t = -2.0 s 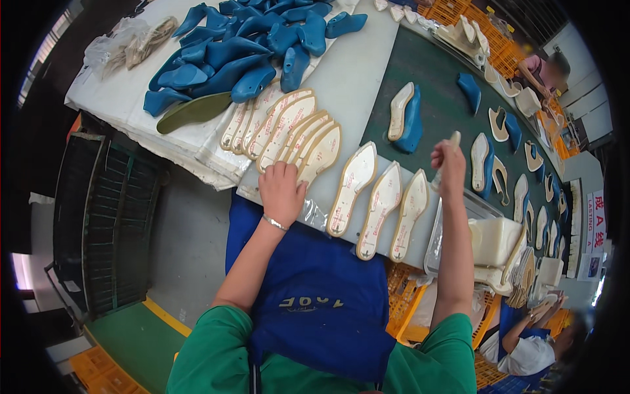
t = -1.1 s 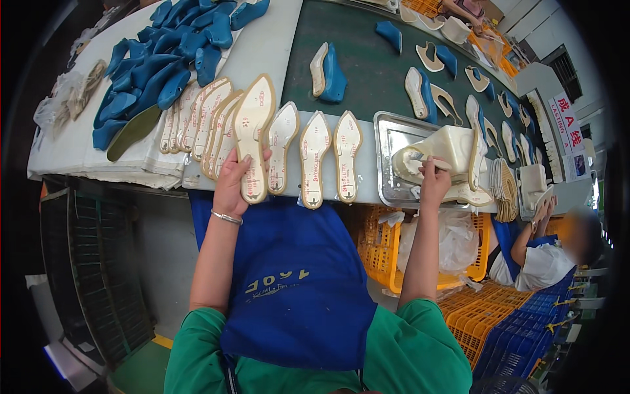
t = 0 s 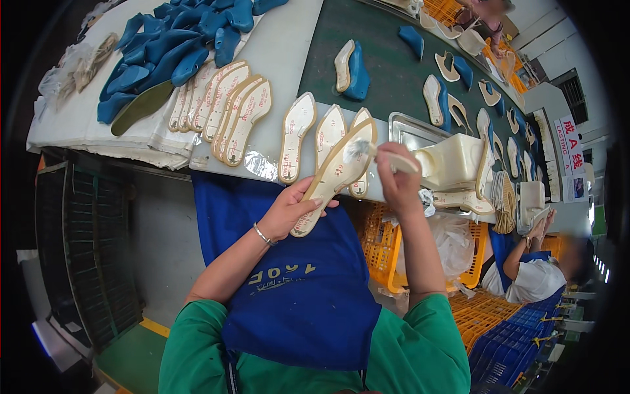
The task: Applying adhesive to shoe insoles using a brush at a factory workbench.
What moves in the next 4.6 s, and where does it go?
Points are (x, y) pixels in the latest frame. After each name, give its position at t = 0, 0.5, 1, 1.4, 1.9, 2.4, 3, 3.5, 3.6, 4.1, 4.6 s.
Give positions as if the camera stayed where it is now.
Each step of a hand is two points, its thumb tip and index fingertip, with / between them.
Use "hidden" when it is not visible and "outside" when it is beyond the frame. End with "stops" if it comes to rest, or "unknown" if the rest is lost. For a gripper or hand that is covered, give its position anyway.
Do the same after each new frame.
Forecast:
glue brush with pale handle: (386, 157) (381, 157) (397, 128) (386, 163) (394, 141) (354, 190) (353, 177) (337, 186) (348, 167) (336, 174) (388, 117)
white tan-edged insole: (335, 176) (331, 173) (330, 176) (326, 174) (327, 175) (319, 173) stops
left hand: (320, 201)/(329, 179) (314, 200)/(324, 178) (311, 203)/(322, 181) (308, 200)/(319, 180) (308, 200)/(320, 179) (309, 195)/(315, 172) (311, 195)/(317, 174) (312, 196)/(317, 175) (313, 197)/(318, 175) (311, 198)/(317, 176) (307, 203)/(314, 179)
right hand: (382, 154)/(380, 150) (373, 154)/(372, 151) (391, 125)/(389, 126) (384, 156)/(382, 155) (393, 137)/(389, 137) (348, 185)/(346, 183) (343, 175)/(344, 173) (329, 181)/(332, 181) (334, 166)/(339, 166) (328, 170)/(333, 170) (376, 112)/(378, 116)

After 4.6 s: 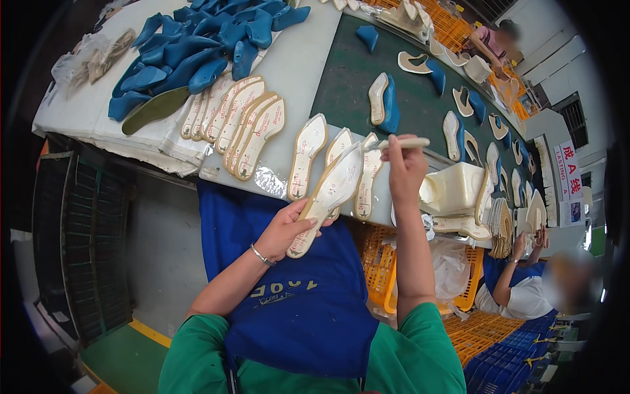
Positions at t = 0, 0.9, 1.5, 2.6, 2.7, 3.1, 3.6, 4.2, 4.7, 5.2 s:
glue brush with pale handle: (397, 144) (411, 148) (328, 200) (348, 195) (345, 194) (336, 199) (351, 218) (357, 229) (389, 239) (389, 231)
white tan-edged insole: (327, 198) (315, 192) (301, 137) (323, 138) (319, 140) (308, 139) (321, 157) (329, 166) (378, 178) (379, 173)
olive green shoe last: (155, 109) (155, 109) (155, 109) (161, 109) (162, 109) (166, 118) (157, 138) (194, 129) (294, 92) (307, 74)
left hand: (315, 221)/(322, 199) (303, 219)/(309, 196) (295, 155)/(302, 138) (151, 123)/(139, 111) (152, 121)/(141, 112) (159, 143)/(151, 120) (163, 168)/(148, 150) (178, 142)/(201, 130) (292, 88)/(293, 91) (292, 86)/(288, 74)
right hand: (386, 139)/(387, 143) (407, 143)/(403, 148) (316, 191)/(308, 188) (338, 187)/(335, 184) (336, 186)/(332, 182) (329, 185)/(324, 180) (343, 207)/(334, 201) (348, 222)/(339, 214) (382, 230)/(377, 224) (383, 223)/(377, 217)

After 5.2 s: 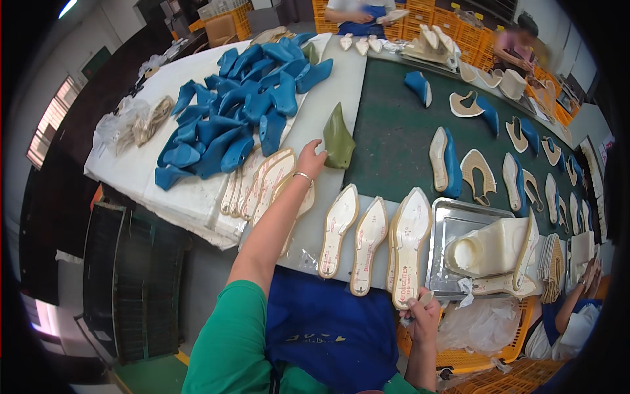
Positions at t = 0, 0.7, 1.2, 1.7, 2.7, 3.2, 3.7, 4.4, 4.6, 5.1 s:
glue brush with pale handle: (416, 307) (396, 306) (399, 294) (374, 293) (390, 305) (405, 303) (432, 303) (428, 294) (427, 291) (409, 194)
white tan-edged insole: (409, 247) (372, 242) (374, 229) (331, 229) (367, 255) (391, 248) (434, 246) (426, 235) (423, 233) (397, 153)
olive green shoe last: (338, 138) (359, 135) (359, 135) (359, 135) (359, 135) (359, 135) (373, 143) (369, 142) (367, 143) (378, 150)
white tan-edged insole: (304, 203) (280, 181) (286, 183) (281, 185) (284, 183) (283, 190) stops
stack of white tan-edged insoles: (276, 187) (257, 185) (261, 186) stops
left hand: (324, 154)/(318, 141) (290, 193)/(292, 171) (299, 189)/(296, 169) (299, 189)/(295, 168) (291, 194)/(290, 171) (367, 180)/(367, 153) (366, 179)/(373, 164) (366, 179)/(381, 161) (363, 182)/(379, 163) (335, 182)/(332, 158)
right hand: (410, 300)/(406, 293) (388, 299)/(386, 287) (393, 283)/(400, 267) (365, 277)/(365, 256) (384, 297)/(378, 289) (398, 295)/(391, 288) (427, 297)/(422, 287) (425, 286)/(421, 276) (425, 282)/(419, 275) (396, 192)/(394, 193)

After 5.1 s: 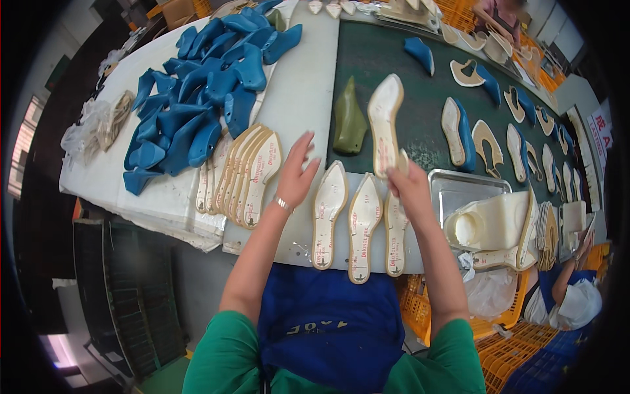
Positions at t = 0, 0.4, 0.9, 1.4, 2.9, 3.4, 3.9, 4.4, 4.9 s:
glue brush with pale handle: (401, 169) (339, 127) (359, 135) (486, 224) (398, 268) (402, 263) (422, 228) (429, 231) (386, 291)
white tan-edged insole: (384, 125) (332, 109) (343, 134) stops
white tan-edged insole: (261, 178) (261, 178) (256, 182) (258, 170) (354, 269) (352, 272) (350, 276) (347, 277) (343, 275)
left hand: (313, 163)/(307, 135) (266, 250)/(259, 227) (249, 200)/(239, 190) (263, 194)/(256, 182) (341, 295)/(350, 274) (336, 299)/(346, 278) (332, 303)/(343, 281) (328, 304)/(340, 282) (333, 296)/(342, 274)
right hand: (386, 169)/(383, 169) (340, 129)/(345, 126) (354, 144)/(361, 145) (483, 222)/(482, 218) (393, 264)/(393, 261) (391, 263)/(391, 260) (416, 231)/(414, 228) (417, 236)/(417, 232) (379, 288)/(378, 286)

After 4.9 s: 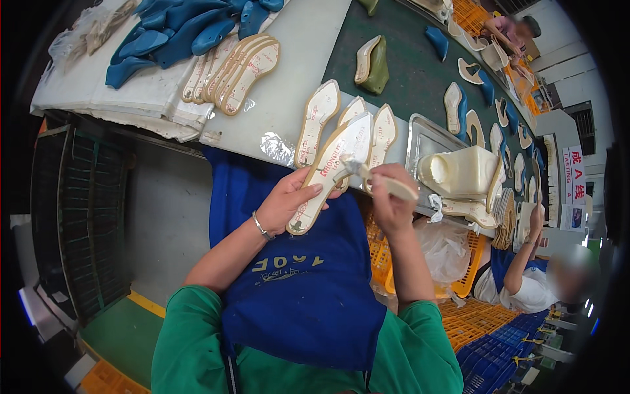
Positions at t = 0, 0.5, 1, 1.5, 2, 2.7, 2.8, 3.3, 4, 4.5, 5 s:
glue brush with pale handle: (382, 180) (390, 165) (359, 185) (345, 183) (345, 183) (378, 144) (393, 114) (409, 159) (436, 181) (448, 177) (450, 189)
white tan-edged insole: (331, 172) (329, 167) (326, 171) (322, 169) (323, 170) (327, 174) (322, 176) (268, 134) (281, 111) stops
white tan-edged insole: (250, 78) (250, 78) (250, 78) (250, 78) (250, 78) (250, 78) (250, 78) (250, 78) (252, 73) (256, 48) (331, 121)
left hand: (322, 186)/(331, 169) (322, 184)/(331, 168) (323, 187)/(330, 167) (319, 190)/(326, 168) (319, 193)/(326, 169) (312, 200)/(321, 177) (309, 202)/(318, 179) (263, 146)/(269, 135) (243, 93)/(235, 78) (241, 87)/(238, 73) (318, 148)/(324, 128)
right hand: (375, 176)/(374, 173) (383, 164)/(380, 162) (355, 178)/(355, 175) (340, 175)/(343, 175) (340, 173)/(344, 173) (375, 132)/(375, 133) (388, 111)/(387, 112) (409, 152)/(406, 153) (434, 177)/(432, 175) (448, 173)/(446, 174) (452, 184)/(447, 184)

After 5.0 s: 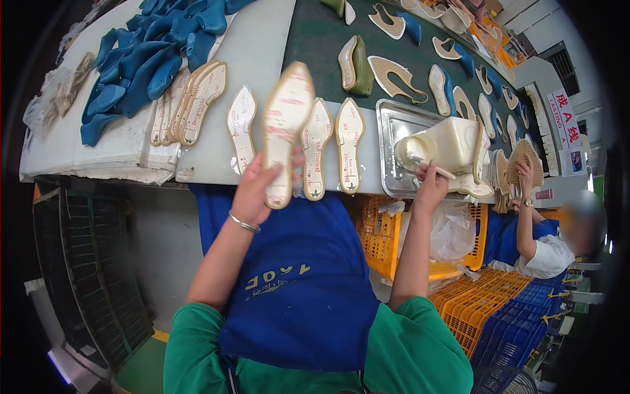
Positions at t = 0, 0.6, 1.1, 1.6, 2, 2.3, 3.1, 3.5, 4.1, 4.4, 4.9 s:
glue brush with pale handle: (433, 168) (374, 163) (364, 155) (375, 129) (388, 134) (355, 181) (348, 168) (328, 185) (317, 182) (341, 146) (348, 137)
white tan-edged insole: (285, 134) (322, 176) (313, 177) (314, 181) (311, 180) (307, 179) (301, 187) (298, 181) (298, 181) (304, 180) (309, 181)
left hand: (280, 164)/(284, 141) (309, 201)/(315, 178) (296, 204)/(305, 181) (296, 207)/(307, 186) (297, 205)/(307, 183) (299, 201)/(306, 180) (299, 200)/(306, 177) (299, 200)/(301, 177) (299, 199)/(302, 176) (300, 204)/(305, 179) (299, 206)/(306, 182)
right hand: (435, 163)/(429, 163) (374, 156)/(374, 153) (362, 151)/(359, 148) (369, 125)/(369, 127) (386, 131)/(384, 132) (352, 174)/(349, 172) (341, 167)/(341, 165) (318, 183)/(321, 180) (307, 182)/(313, 177) (328, 147)/(333, 146) (346, 133)/(346, 129)

